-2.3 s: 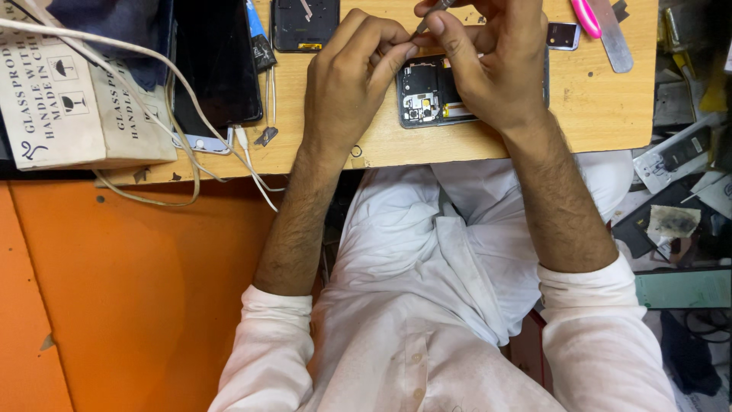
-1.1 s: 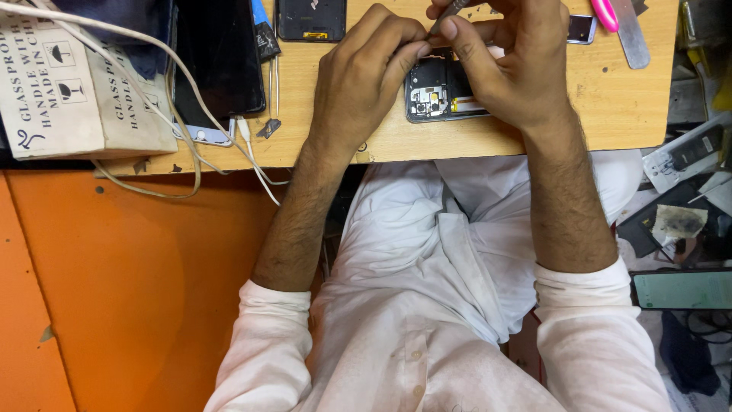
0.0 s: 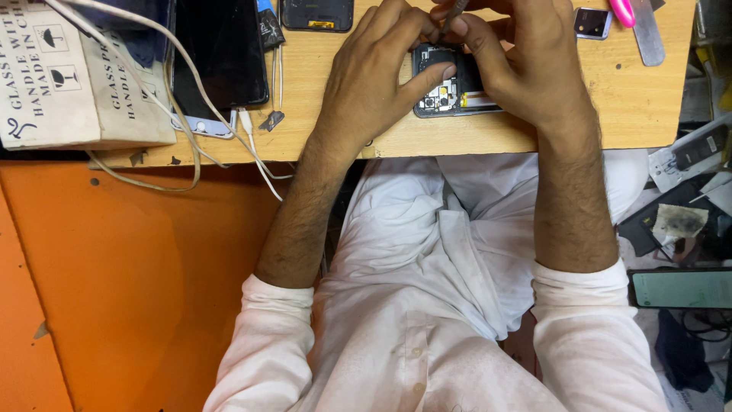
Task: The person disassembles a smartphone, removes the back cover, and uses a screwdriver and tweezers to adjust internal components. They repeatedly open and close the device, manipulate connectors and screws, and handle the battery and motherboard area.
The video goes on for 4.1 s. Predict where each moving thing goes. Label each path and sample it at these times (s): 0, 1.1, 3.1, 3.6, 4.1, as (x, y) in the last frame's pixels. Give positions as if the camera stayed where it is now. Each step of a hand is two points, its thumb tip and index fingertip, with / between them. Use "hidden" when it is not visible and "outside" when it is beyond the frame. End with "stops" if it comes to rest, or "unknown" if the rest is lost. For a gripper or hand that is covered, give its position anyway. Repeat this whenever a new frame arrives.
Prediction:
silver precision screwdriver: (456, 9) (452, 4) outside outside outside
left hand: (452, 73)/(430, 34) (451, 72)/(430, 33) (430, 39)/(416, 21) (427, 39)/(418, 24) (442, 43)/(427, 29)
right hand: (473, 16)/outside (432, 21)/(462, 4) outside outside outside

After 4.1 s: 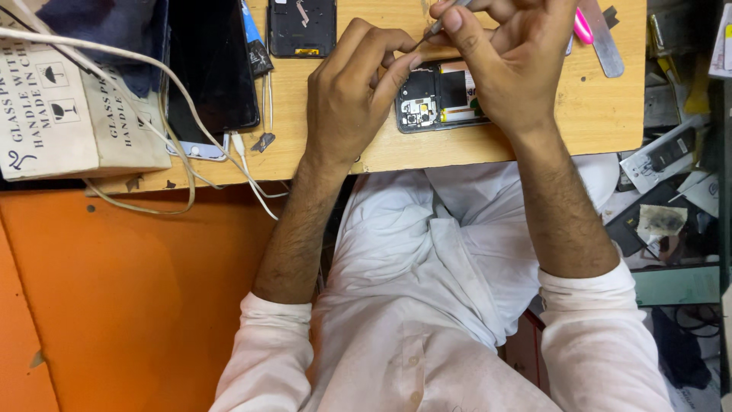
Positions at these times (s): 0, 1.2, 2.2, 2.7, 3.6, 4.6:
silver precision screwdriver: (455, 7) (436, 15) (431, 22) (431, 25) stops
left hand: (422, 58)/(407, 45) (435, 86)/(406, 61) (427, 83)/(401, 59) stops
right hand: (456, 14)/outside (428, 35)/(435, 7) (429, 36)/(438, 9) stops

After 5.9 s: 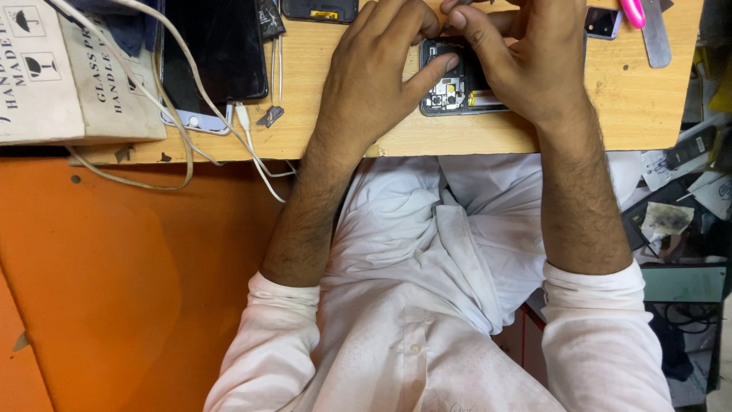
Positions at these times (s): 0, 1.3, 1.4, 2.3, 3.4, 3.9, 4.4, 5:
silver precision screwdriver: (462, 2) hidden hidden hidden hidden hidden outside outside
left hand: (452, 61)/(426, 34) (452, 60)/(425, 36) (451, 60)/(426, 36) (451, 60)/(427, 34) (452, 63)/(426, 36) (432, 36)/(419, 21) (404, 71)/(403, 39) (420, 84)/(408, 44)
right hand: (467, 10)/outside (468, 11)/outside (468, 11)/outside (468, 11)/outside (469, 14)/outside (475, 9)/outside (483, 3)/outside (454, 19)/outside

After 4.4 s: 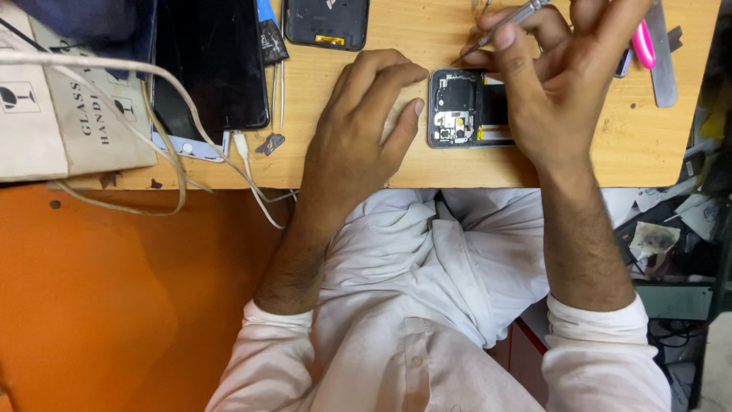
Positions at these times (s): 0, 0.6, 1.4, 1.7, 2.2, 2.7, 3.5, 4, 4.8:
silver precision screwdriver: (520, 15) (515, 18) (504, 26) (502, 27) (497, 26) (496, 37) (383, 87) (300, 279) (310, 271)
metal tweezers: (278, 94) (278, 94) (278, 94) (278, 94) (278, 94) (278, 94) (278, 94) (257, 101) (314, 119)
left hand: (416, 107)/(418, 76) (432, 118)/(421, 78) (432, 119)/(421, 79) (431, 118)/(420, 78) (429, 119)/(418, 80) (427, 106)/(417, 77) (425, 127)/(413, 109) (340, 272)/(326, 268) (349, 266)/(335, 264)
right hand: (503, 35)/outside (472, 53)/outside (466, 56)/outside (464, 53)/outside (464, 52)/outside (456, 72)/outside (412, 137)/(449, 85) (275, 148)/(256, 131) (336, 156)/(338, 138)

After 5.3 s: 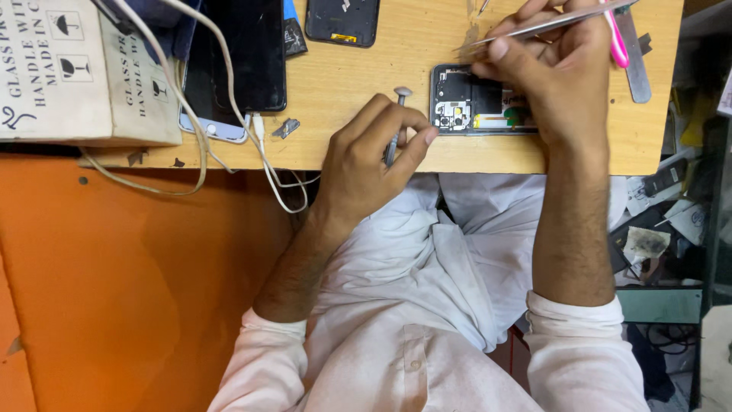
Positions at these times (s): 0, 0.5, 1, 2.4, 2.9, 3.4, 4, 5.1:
silver precision screwdriver: (396, 126) (396, 81) stops
metal tweezers: (547, 25) (512, 73) (510, 76) (474, 122) (487, 113) (502, 94) (487, 96) (503, 86)
left hand: (428, 136)/(418, 131) (427, 102)/(414, 102) stops
right hand: (503, 39)/(528, 21) (460, 69)/(476, 55) (457, 70)/(473, 60) (442, 99)/(449, 98) (453, 82)/(470, 88) (463, 80)/(478, 77) (450, 88)/(457, 71) (460, 76)/(470, 74)

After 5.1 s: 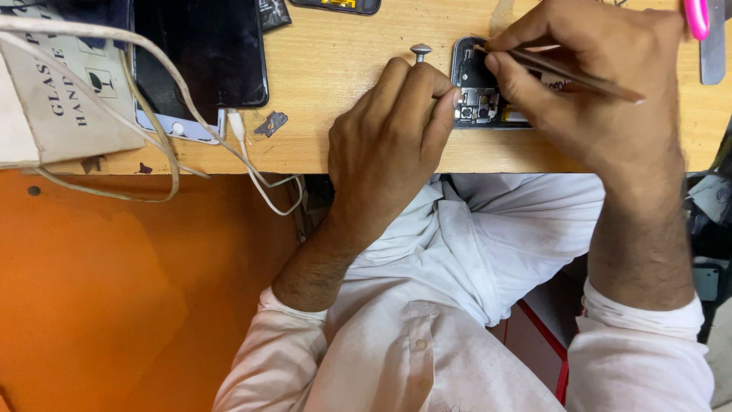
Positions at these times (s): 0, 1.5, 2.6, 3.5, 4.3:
metal tweezers: (558, 72) (534, 104) (555, 82) (524, 103) (539, 97)
right hand: (503, 57)/(518, 56) (503, 76)/(506, 72) (496, 60)/(518, 64) (489, 60)/(502, 68) (499, 60)/(512, 69)

